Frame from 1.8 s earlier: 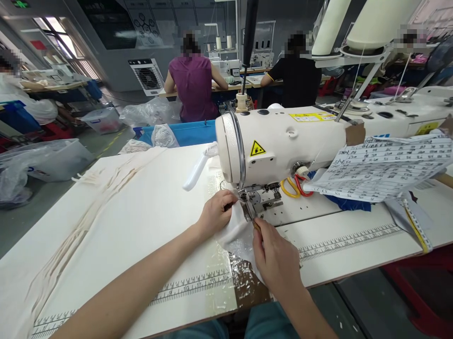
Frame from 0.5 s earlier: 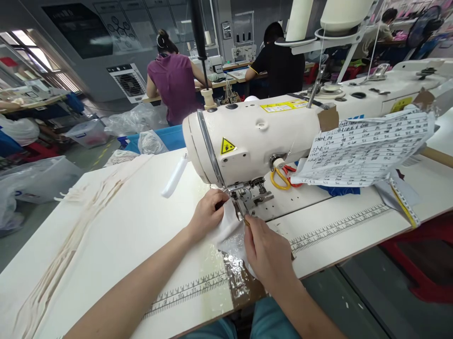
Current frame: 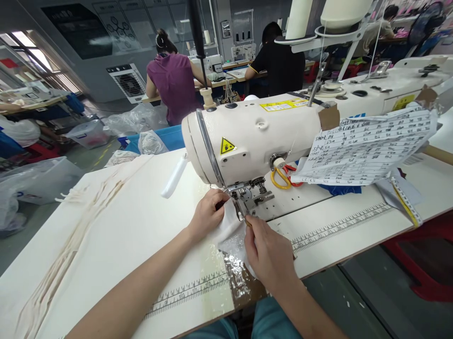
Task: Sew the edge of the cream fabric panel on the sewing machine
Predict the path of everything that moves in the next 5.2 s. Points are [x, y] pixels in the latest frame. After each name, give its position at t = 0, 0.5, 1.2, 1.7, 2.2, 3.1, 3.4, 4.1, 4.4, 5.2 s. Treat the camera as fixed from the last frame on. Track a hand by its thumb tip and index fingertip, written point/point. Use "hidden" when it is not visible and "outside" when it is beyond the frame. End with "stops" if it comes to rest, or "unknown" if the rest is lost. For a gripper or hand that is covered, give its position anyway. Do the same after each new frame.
cream fabric panel: [232, 234] [233, 234] [234, 240] [250, 261] [249, 263] [248, 253] [246, 244] [231, 236] [234, 239] [224, 209]
wooden-handled awl: [245, 218] [244, 218] [248, 228] [284, 273] [280, 279] [261, 258] [258, 253] [249, 245] [251, 250] [284, 247]
left hand: [229, 200]/[230, 204] [226, 201]/[230, 202] [223, 209]/[236, 209] [234, 223]/[240, 209] [234, 225]/[240, 209] [238, 235]/[242, 214] [238, 234]/[242, 214] [222, 213]/[231, 202] [237, 227]/[239, 211] [240, 234]/[240, 214]
right hand: [251, 227]/[244, 218] [250, 226]/[245, 216] [253, 239]/[248, 224] [283, 285]/[276, 261] [279, 284]/[274, 274] [267, 266]/[256, 255] [261, 261]/[251, 250] [249, 248]/[243, 242] [254, 257]/[247, 249] [274, 248]/[274, 243]

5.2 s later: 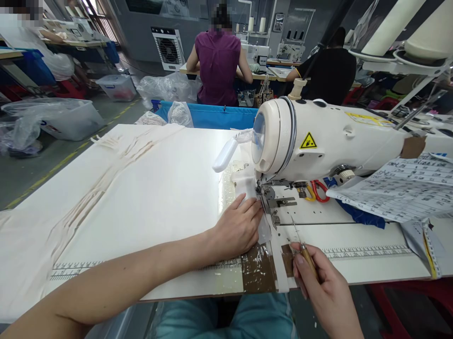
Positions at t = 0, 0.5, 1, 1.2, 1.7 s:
cream fabric panel: [249, 200] [245, 189] [244, 186] [244, 184] [244, 183]
wooden-handled awl: [305, 253] [305, 251] [306, 252] [307, 251] [267, 241]
left hand: [260, 227]/[263, 209] [261, 229]/[263, 212] [263, 229]/[264, 210] [262, 224]/[262, 206] [256, 218]/[254, 210]
right hand: [298, 251]/[291, 246] [296, 252]/[291, 246] [296, 254]/[293, 245] [297, 251]/[297, 238] [262, 238]/[256, 227]

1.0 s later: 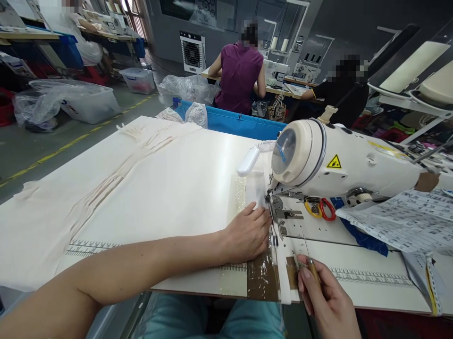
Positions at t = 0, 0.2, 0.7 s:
wooden-handled awl: [311, 266] [312, 266] [275, 249]
left hand: [271, 237]/[272, 219] [270, 232]/[271, 215] [264, 226]/[262, 217]
right hand: [302, 266]/[297, 258] [304, 264]/[302, 252] [271, 246]/[265, 234]

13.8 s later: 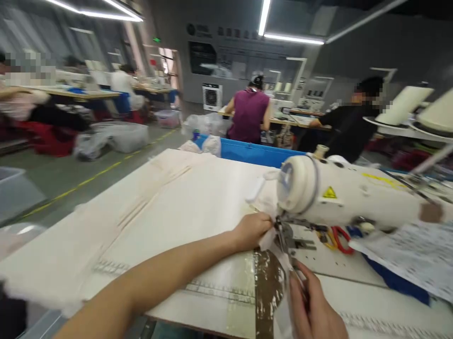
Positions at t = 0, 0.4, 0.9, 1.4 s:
wooden-handled awl: [296, 273] [297, 263] stops
right hand: [296, 283]/[297, 264] [303, 272]/[294, 255] stops

